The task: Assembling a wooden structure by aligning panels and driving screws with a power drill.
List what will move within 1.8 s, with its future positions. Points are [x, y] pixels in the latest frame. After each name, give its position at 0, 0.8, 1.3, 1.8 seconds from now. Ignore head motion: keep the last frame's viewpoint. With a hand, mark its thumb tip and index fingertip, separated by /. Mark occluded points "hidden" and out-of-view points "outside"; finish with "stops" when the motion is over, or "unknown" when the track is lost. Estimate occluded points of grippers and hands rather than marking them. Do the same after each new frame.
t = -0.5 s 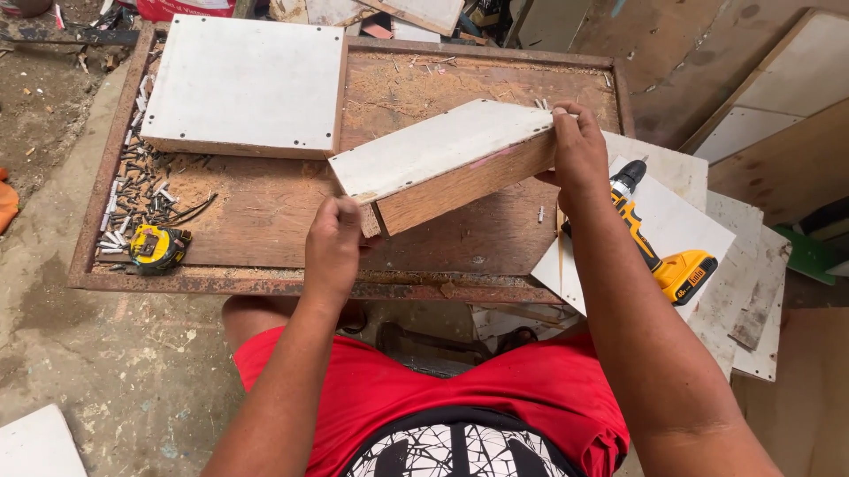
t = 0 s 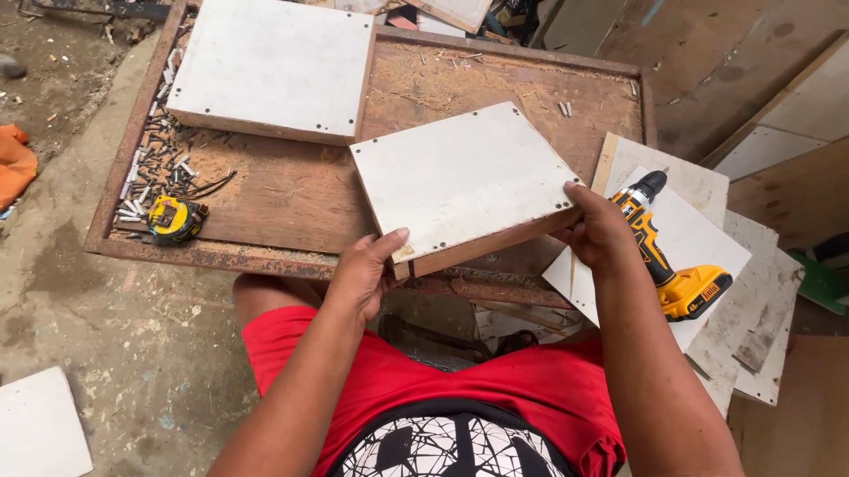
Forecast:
white-topped wooden box panel: [464, 186] [455, 186] [466, 159] [517, 116]
left hand: [394, 233]/[386, 236] [402, 237]/[385, 217] [414, 206]/[407, 182] [499, 117]/[465, 77]
right hand: [567, 183]/[558, 193] [538, 221]/[538, 212] [558, 213]/[538, 217] [591, 214]/[535, 212]

